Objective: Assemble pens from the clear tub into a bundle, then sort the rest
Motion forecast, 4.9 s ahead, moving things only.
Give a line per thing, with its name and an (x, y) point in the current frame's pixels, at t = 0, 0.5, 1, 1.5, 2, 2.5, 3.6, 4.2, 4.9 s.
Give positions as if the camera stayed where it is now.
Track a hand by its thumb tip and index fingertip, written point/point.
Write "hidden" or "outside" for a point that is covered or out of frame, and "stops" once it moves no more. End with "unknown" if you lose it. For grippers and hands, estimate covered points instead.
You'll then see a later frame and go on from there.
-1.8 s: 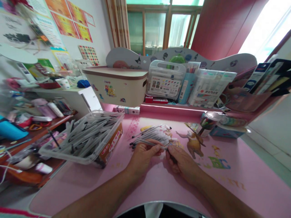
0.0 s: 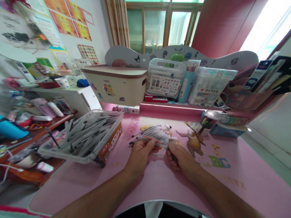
translucent grey pen: (154, 143) (153, 142) (150, 140) (141, 139) (154, 155) (162, 160) (103, 124) hidden hidden
thin black pen refill: (173, 155) (173, 155) (172, 152) (160, 159) (152, 137) hidden hidden hidden hidden
left hand: (157, 140)/(157, 143) (157, 140)/(158, 143) (153, 137)/(154, 141) (137, 128)/(141, 128) (158, 140)/(159, 149) (160, 147)/(166, 148) (113, 135)/(113, 130) (93, 118)/(90, 121) (143, 154)/(148, 149)
right hand: (168, 143)/(169, 155) (168, 143)/(168, 154) (172, 156)/(172, 149) (175, 176)/(179, 179) (167, 155)/(165, 156) (167, 156)/(159, 156) (161, 152)/(157, 148) (163, 152)/(158, 150) (164, 153)/(162, 156)

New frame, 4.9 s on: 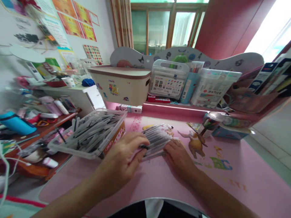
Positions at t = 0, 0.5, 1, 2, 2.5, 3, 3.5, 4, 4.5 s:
translucent grey pen: (154, 155) (163, 152) (162, 149) (161, 147) (161, 144) (161, 146) (160, 143) (162, 141) (161, 140)
left hand: (145, 152)/(151, 148) (169, 154)/(168, 159) (161, 138)/(165, 148) (165, 147)/(165, 151) (165, 145)/(164, 151) (164, 144)/(164, 148) (159, 150)/(161, 150) (162, 151)/(165, 146) (162, 141)/(161, 135)
right hand: (165, 152)/(164, 156) (174, 143)/(171, 138) (171, 151)/(164, 152) (166, 152)/(164, 162) (164, 152)/(159, 157) (163, 155)/(159, 150) (163, 162)/(160, 163) (162, 163)/(159, 157) (166, 158)/(167, 158)

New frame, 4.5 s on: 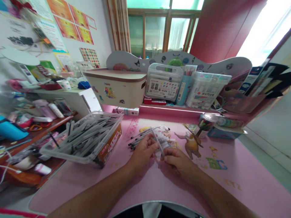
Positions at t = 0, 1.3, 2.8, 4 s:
translucent grey pen: (157, 142) (153, 141) (152, 142) (156, 162)
left hand: (158, 143)/(157, 137) (156, 138)/(156, 141) (152, 136)/(153, 141) (161, 151)/(164, 153)
right hand: (163, 160)/(163, 160) (168, 143)/(168, 148) (166, 148)/(167, 153) (173, 149)/(168, 149)

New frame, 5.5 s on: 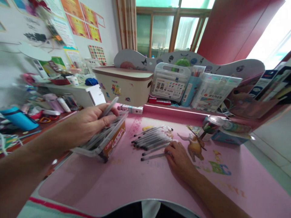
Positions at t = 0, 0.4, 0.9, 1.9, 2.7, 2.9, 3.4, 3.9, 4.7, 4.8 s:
translucent grey pen: (108, 110) (94, 114) hidden hidden hidden hidden hidden hidden hidden hidden
translucent grey pen: (154, 157) (154, 157) (155, 155) (163, 144) (161, 151) (163, 161) (160, 147) (157, 143) stops
left hand: (118, 118)/(117, 117) (103, 113)/(99, 116) (98, 113)/(100, 106) (168, 145)/(168, 151) (163, 141)/(165, 152) (173, 153)/(174, 159) (169, 150)/(168, 142) (165, 142)/(165, 144) stops
right hand: (168, 154)/(165, 155) (168, 154)/(165, 155) (171, 158)/(168, 158) (167, 151)/(159, 146) (170, 147)/(165, 149) (175, 141)/(173, 153) (175, 141)/(177, 152) (172, 144)/(175, 154) (172, 142)/(171, 153) (169, 145)/(171, 152)

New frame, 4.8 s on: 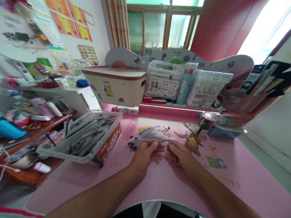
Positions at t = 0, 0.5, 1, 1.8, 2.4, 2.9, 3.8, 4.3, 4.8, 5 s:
translucent grey pen: (154, 142) (154, 142) (154, 142) (145, 140) (158, 148) (159, 154) (155, 149) (137, 127) hidden hidden
thin black pen refill: (173, 153) (172, 152) (172, 152) (159, 152) (154, 138) hidden hidden hidden hidden hidden
left hand: (161, 141)/(161, 143) (160, 141)/(161, 143) (160, 140)/(160, 143) (141, 129)/(147, 133) (162, 146)/(164, 148) (162, 148)/(167, 151) (161, 150)/(161, 150) (144, 138)/(144, 137) unknown
right hand: (166, 144)/(168, 150) (167, 146)/(168, 147) (167, 145)/(170, 149) (172, 166)/(174, 166) (165, 162)/(168, 162) (170, 154)/(165, 155) (170, 149)/(163, 144) (165, 153)/(162, 156) stops

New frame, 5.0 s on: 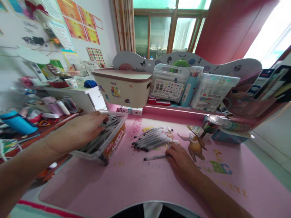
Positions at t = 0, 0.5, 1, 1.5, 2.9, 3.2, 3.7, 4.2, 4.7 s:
translucent grey pen: (156, 158) (156, 158) (156, 158) (165, 141) (162, 151) (159, 163) (160, 145) stops
left hand: (103, 126)/(107, 123) (99, 133)/(101, 134) (98, 134)/(95, 137) (163, 154)/(163, 149) (169, 147)/(165, 140) (171, 156)/(172, 152) (168, 145)/(170, 146) (165, 141)/(166, 144) (165, 141)/(166, 144)
right hand: (169, 155)/(166, 158) (169, 155)/(166, 158) (169, 156)/(167, 159) (170, 155)/(169, 156) (172, 146)/(172, 153) (173, 145)/(177, 156) (173, 143)/(177, 156) (173, 142)/(173, 152) (172, 144)/(173, 153)

